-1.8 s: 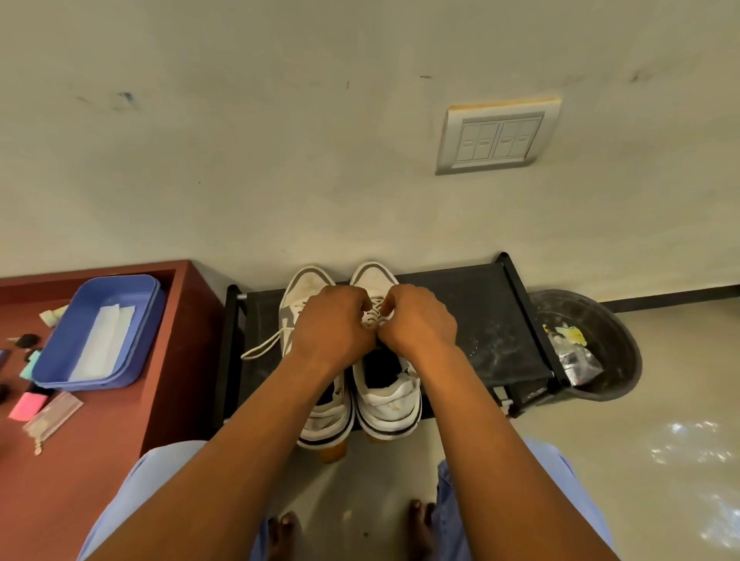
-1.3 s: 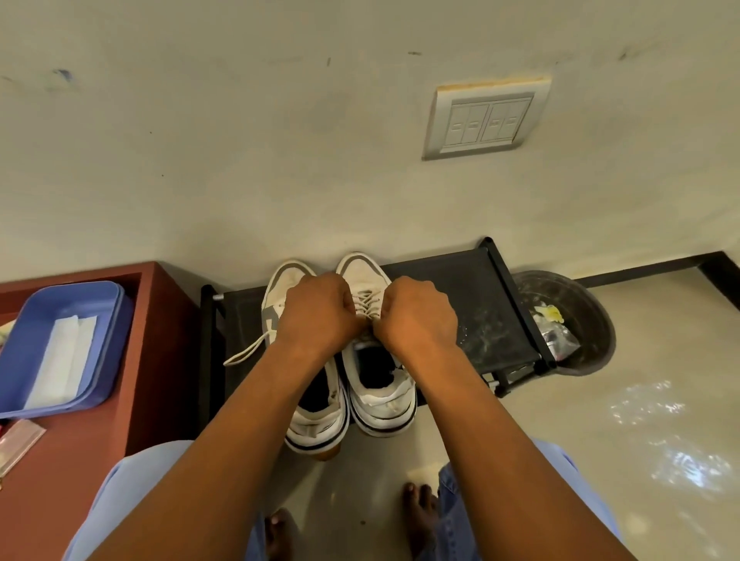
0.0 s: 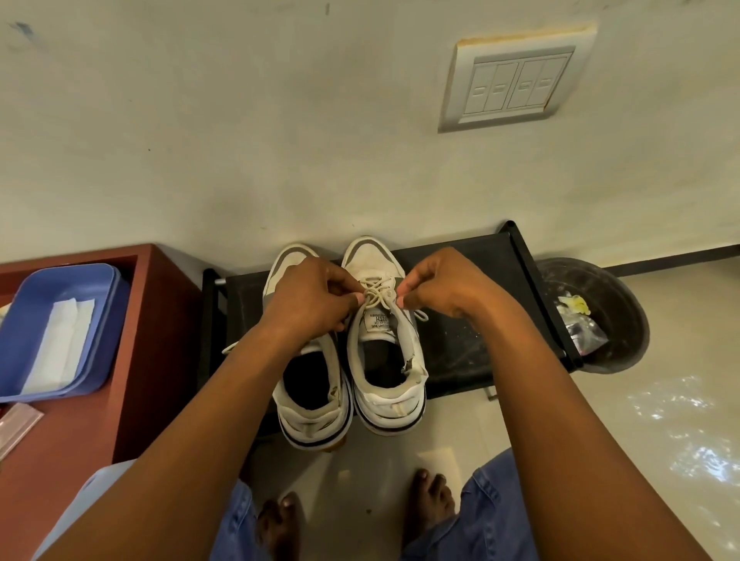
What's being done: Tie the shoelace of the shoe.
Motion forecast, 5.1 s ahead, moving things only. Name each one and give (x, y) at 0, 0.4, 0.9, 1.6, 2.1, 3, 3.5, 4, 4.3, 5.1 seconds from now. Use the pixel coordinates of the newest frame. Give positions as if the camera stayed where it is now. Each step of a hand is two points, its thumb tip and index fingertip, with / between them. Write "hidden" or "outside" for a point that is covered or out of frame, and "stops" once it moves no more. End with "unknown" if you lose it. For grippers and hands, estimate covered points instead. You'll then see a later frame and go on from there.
left hand: (360, 295)/(362, 294) (363, 293)/(361, 294) (353, 290)/(357, 289) (353, 308)/(363, 301) (345, 301)/(349, 300) (334, 273)/(320, 300) (366, 283)/(359, 301) (366, 278)/(365, 281) (365, 283)/(361, 273) (374, 277)/(361, 232)
right hand: (397, 303)/(396, 295) (391, 297)/(389, 293) (393, 288)/(393, 289) (398, 313)/(396, 305) (396, 309)/(402, 299) (413, 282)/(426, 299) (385, 292)/(392, 299) (380, 269)/(379, 269) (388, 274)/(375, 254) (379, 267)/(374, 263)

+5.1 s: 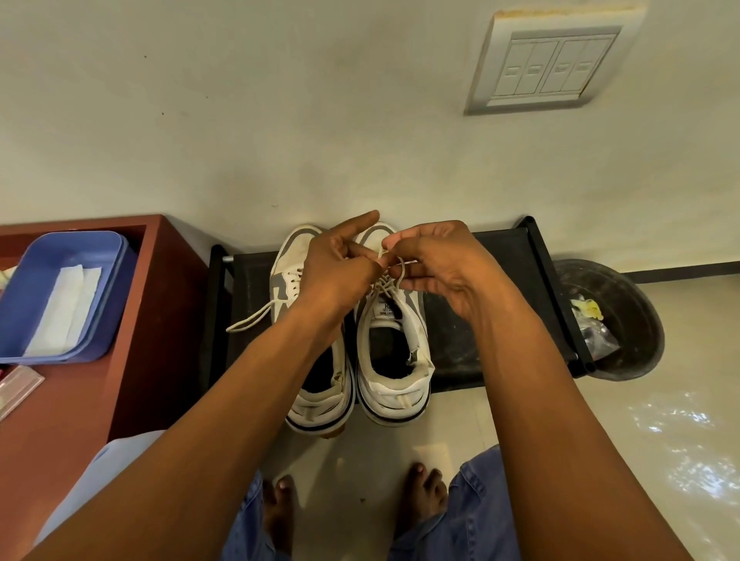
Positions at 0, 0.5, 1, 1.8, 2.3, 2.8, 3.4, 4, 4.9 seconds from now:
white shoelace: (388, 273) (378, 267) (378, 256) (387, 274) (378, 276) (379, 274) (380, 276) stops
left hand: (388, 262)/(377, 214) (372, 239)/(360, 212) (362, 262)/(379, 226) (390, 268)/(385, 262) (375, 268)/(375, 261) (372, 266)/(372, 261) (373, 269)/(376, 260) (375, 272)/(372, 266) (367, 271)/(368, 268)
right hand: (393, 252)/(388, 248) (377, 265)/(370, 263) (379, 249)/(373, 254) (381, 259)/(396, 249) (380, 270)/(379, 266) (387, 275)/(378, 259) (381, 271)/(376, 260) (394, 239)/(396, 226) (423, 237)/(411, 224)

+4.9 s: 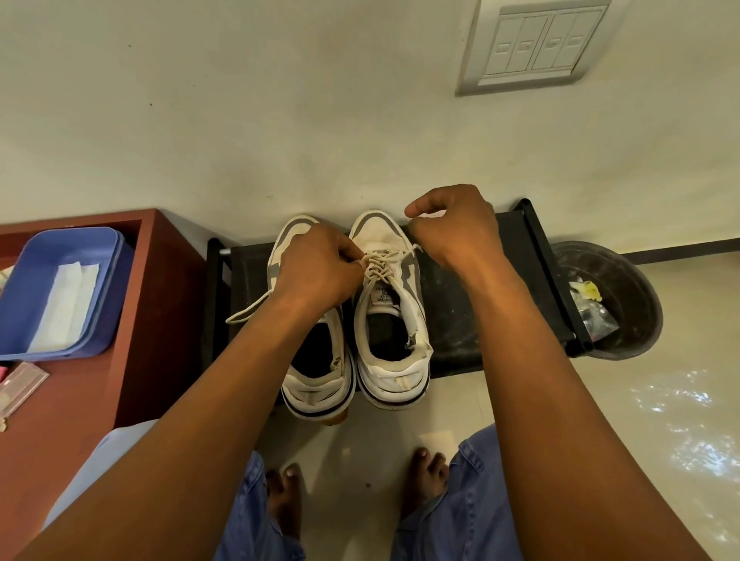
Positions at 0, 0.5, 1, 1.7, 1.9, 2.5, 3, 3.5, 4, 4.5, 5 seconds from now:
left hand: (363, 257)/(364, 254) (364, 262)/(366, 257) (349, 269)/(355, 271) (323, 264)/(321, 269) (341, 278)/(357, 268) (381, 231)/(375, 248) (369, 242)/(375, 243) (368, 254)/(365, 234) (372, 255)/(365, 232) (375, 264)/(364, 231) (373, 262)/(360, 230)
right hand: (417, 222)/(405, 208) (393, 268)/(388, 261) (422, 271)/(420, 270) (439, 288)/(435, 288) (433, 285)/(426, 283) (382, 242)/(395, 271) (378, 250)/(382, 249) (383, 259)/(379, 247) (387, 265)/(380, 242) (390, 268)/(380, 240) (390, 269)/(386, 262)

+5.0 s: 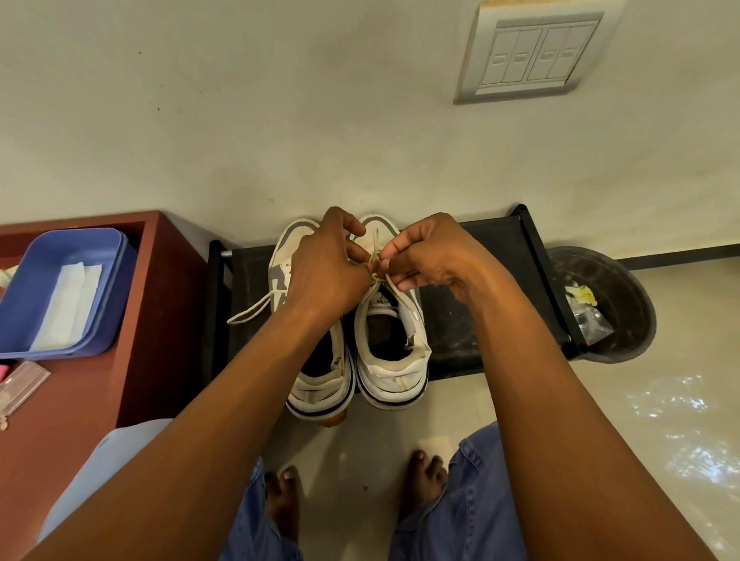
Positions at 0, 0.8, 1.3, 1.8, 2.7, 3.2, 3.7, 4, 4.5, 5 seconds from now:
left hand: (373, 264)/(361, 232) (373, 256)/(360, 226) (380, 239)/(376, 246) (378, 263)/(374, 261) (384, 265)/(374, 266) (382, 257)/(368, 274) (378, 252)/(373, 266) (385, 264)/(375, 260) (381, 258)/(368, 265) (366, 272)/(341, 282)
right hand: (390, 271)/(386, 265) (383, 267)/(382, 258) (383, 262)/(383, 256) (388, 272)/(387, 258) (379, 266)/(383, 261) (389, 266)/(389, 262) (390, 270)/(390, 262) (383, 269)/(386, 262) (387, 270)/(390, 267) (409, 278)/(407, 283)

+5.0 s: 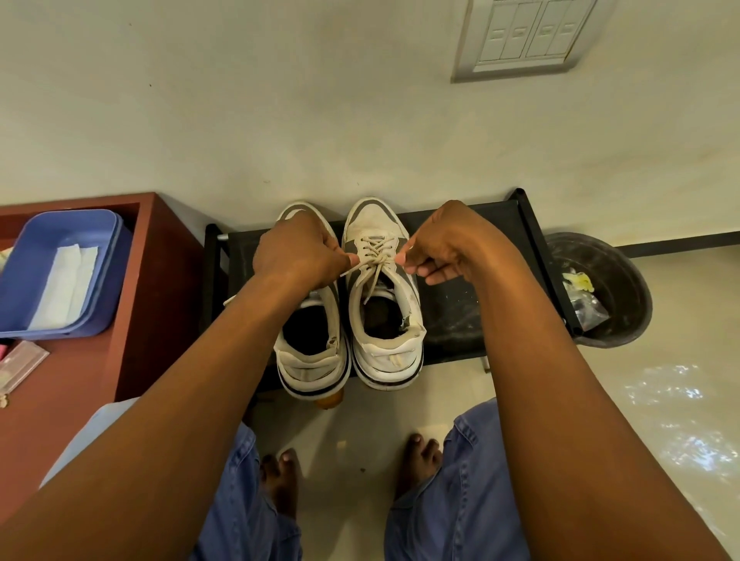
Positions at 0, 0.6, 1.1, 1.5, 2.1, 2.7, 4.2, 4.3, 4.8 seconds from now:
white shoelace: (377, 258) (375, 259) (374, 259) (365, 294) stops
white shoelace: (230, 300) (230, 300) (230, 300) (282, 252) stops
left hand: (362, 254)/(337, 264) (345, 257)/(316, 252) (340, 240)/(328, 245) (271, 257)/(283, 257) (287, 267)/(284, 267) (286, 265)/(282, 260) (284, 253)/(288, 252) (282, 259)/(287, 254) (276, 259)/(279, 258)
right hand: (405, 261)/(403, 264) (412, 265)/(406, 268) (371, 249)/(377, 245) (326, 238)/(320, 232) (322, 260)/(317, 258) (316, 260)/(329, 261) (319, 245)/(315, 244) (320, 251)/(313, 247) (313, 251)/(312, 248)

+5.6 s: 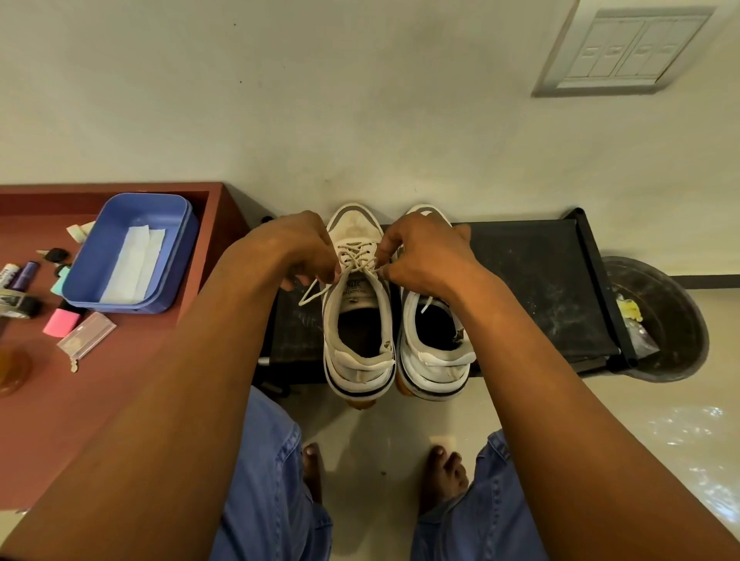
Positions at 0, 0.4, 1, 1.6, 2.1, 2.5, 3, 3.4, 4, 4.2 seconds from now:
white shoelace: (357, 259) (357, 259) (356, 260) (355, 254) (355, 253) (355, 252) (353, 240) (358, 233) (362, 247) (364, 249)
left hand: (334, 275)/(334, 270) (333, 274)/(337, 270) (339, 258)/(330, 269) (313, 241)/(312, 236) (311, 243)/(315, 247) (350, 236)/(347, 230) (356, 211)/(354, 191) (361, 189)/(380, 181) (346, 234)/(375, 237) (366, 243)/(372, 238)
right hand: (384, 266)/(377, 259) (383, 272)/(382, 269) (388, 259)/(387, 261) (405, 238)/(398, 240) (408, 240)/(396, 235) (369, 235)/(371, 228) (360, 242)/(356, 232) (361, 237)/(351, 235) (366, 233)/(377, 226) (373, 242)/(379, 222)

